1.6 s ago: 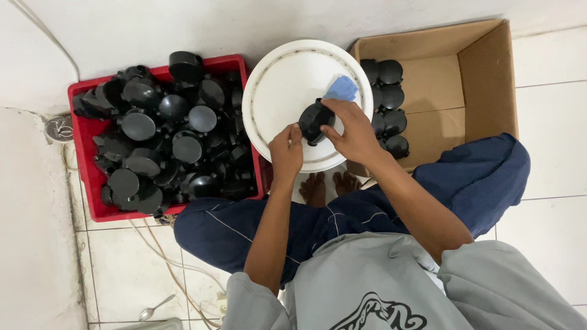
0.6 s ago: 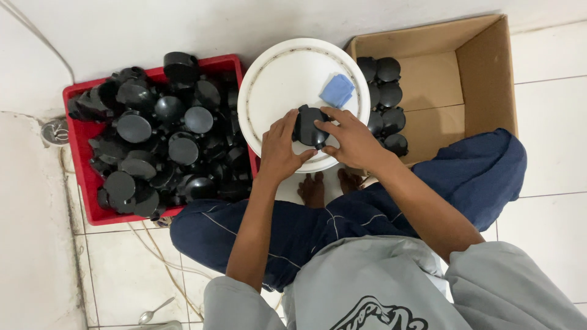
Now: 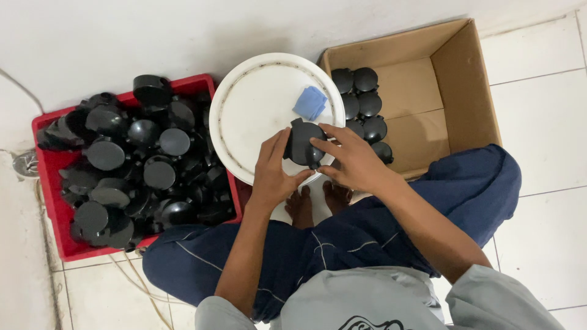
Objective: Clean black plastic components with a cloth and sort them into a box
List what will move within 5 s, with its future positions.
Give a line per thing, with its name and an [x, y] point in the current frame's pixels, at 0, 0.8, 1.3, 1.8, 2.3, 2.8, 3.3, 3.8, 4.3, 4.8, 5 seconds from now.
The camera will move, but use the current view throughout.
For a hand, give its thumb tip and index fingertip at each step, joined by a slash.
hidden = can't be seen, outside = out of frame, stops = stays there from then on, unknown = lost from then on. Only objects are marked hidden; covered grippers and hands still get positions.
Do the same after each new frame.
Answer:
round black plastic component: [305, 143] [464, 90] [408, 86] [377, 83] [370, 75] [370, 73] [371, 71] [369, 75] [367, 78] stops
left hand: [314, 171]/[287, 127] [457, 122]/[450, 77] [402, 109]/[397, 79] [377, 103]/[368, 79] [365, 102]/[363, 85] [368, 100]/[365, 85] [377, 99]/[368, 81] [378, 65]/[366, 41] [327, 66]/[316, 33] [263, 91]/[250, 64] [219, 123]/[205, 98]
right hand: [319, 168]/[312, 141] [467, 126]/[475, 93] [410, 105]/[415, 85] [384, 99]/[382, 80] [380, 91]/[378, 76] [381, 92]/[377, 71] [390, 94]/[392, 67] [399, 65]/[404, 26] [328, 67]/[315, 32] [271, 96]/[247, 74] [234, 119]/[214, 99]

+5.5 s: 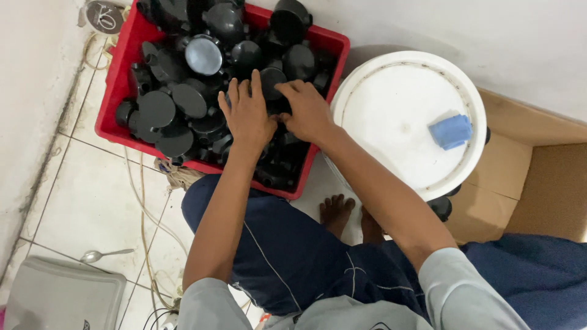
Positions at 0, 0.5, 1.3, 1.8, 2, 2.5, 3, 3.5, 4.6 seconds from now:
round black plastic component: [241, 104] [247, 99] [284, 90] [402, 119] [422, 141] [415, 147] [427, 147] [418, 147] [412, 143]
folded blue cloth: [450, 131] [450, 131] [450, 131] [450, 131] [450, 131] [450, 131] [450, 136] [444, 154] [434, 152]
left hand: [271, 117]/[254, 73] [239, 103]/[233, 77] [290, 114]/[265, 73] [382, 131]/[388, 113] [397, 150]/[397, 120] [399, 160]/[401, 127] [432, 174]/[415, 130] [417, 183]/[414, 128] [407, 170]/[403, 126]
right hand: [284, 115]/[275, 86] [265, 121]/[248, 98] [288, 107]/[285, 79] [398, 151]/[422, 111] [414, 161]/[438, 131] [432, 154]/[446, 130] [449, 142]/[466, 122] [443, 162]/[447, 147] [439, 165]/[435, 149]

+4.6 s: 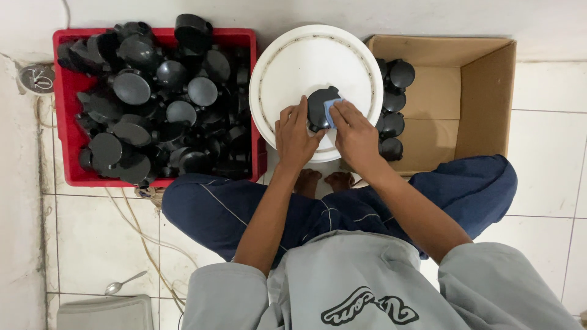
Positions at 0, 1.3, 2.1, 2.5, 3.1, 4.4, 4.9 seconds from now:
folded blue cloth: [332, 111] [316, 96] [315, 108] [331, 106] [335, 116] [334, 120] [322, 115]
left hand: [324, 131]/[304, 97] [320, 132]/[293, 91] stops
right hand: [340, 120]/[330, 109] [325, 109]/[313, 95] [324, 119]/[312, 106] [340, 119]/[329, 102] [344, 127]/[331, 113] [344, 131]/[332, 119] [330, 129]/[317, 116]

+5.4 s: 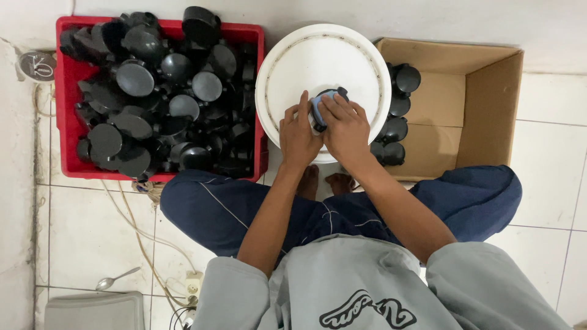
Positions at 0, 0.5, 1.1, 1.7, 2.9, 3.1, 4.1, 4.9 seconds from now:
folded blue cloth: [321, 105] [319, 98] [319, 100] [320, 101] [321, 100] [330, 102] [336, 108] [335, 105]
right hand: [332, 120]/[318, 105] [328, 115]/[315, 96] [331, 113]/[317, 99] [333, 112]/[319, 98] [332, 112]/[319, 100] [339, 117]/[328, 100] [343, 123]/[334, 105] [331, 119]/[329, 106]

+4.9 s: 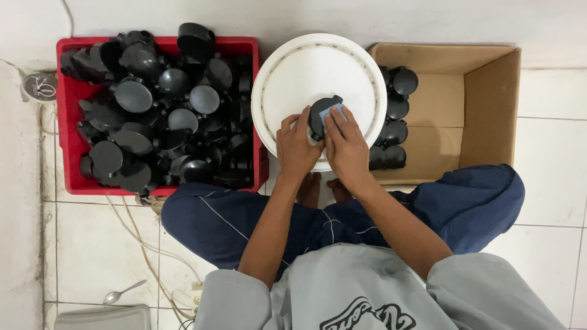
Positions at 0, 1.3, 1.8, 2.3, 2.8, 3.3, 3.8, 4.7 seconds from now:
folded blue cloth: [330, 115] [326, 114] [324, 107] [329, 105] [332, 117] [328, 104] [329, 103] [316, 104]
right hand: [326, 128]/[324, 116] [322, 129]/[321, 116] [323, 121]/[322, 107] [329, 117]/[328, 104] [331, 133]/[329, 119] [327, 118]/[325, 105] [330, 115]/[327, 101] [317, 118]/[311, 108]

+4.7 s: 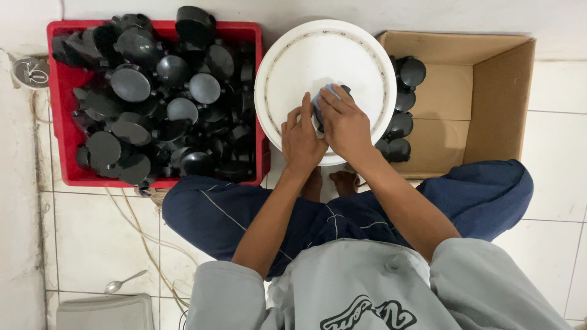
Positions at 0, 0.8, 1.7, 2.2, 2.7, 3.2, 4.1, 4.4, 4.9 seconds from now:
folded blue cloth: [324, 96] [325, 97] [330, 114] [331, 106] [327, 99] [331, 115] [331, 102] [344, 97] [339, 98]
right hand: [324, 111]/[319, 101] [326, 116]/[320, 102] [327, 131]/[322, 119] [329, 122]/[325, 111] [321, 117]/[315, 108] [327, 130]/[321, 120] [324, 116]/[320, 106] [338, 111]/[338, 98] [336, 111]/[333, 98]

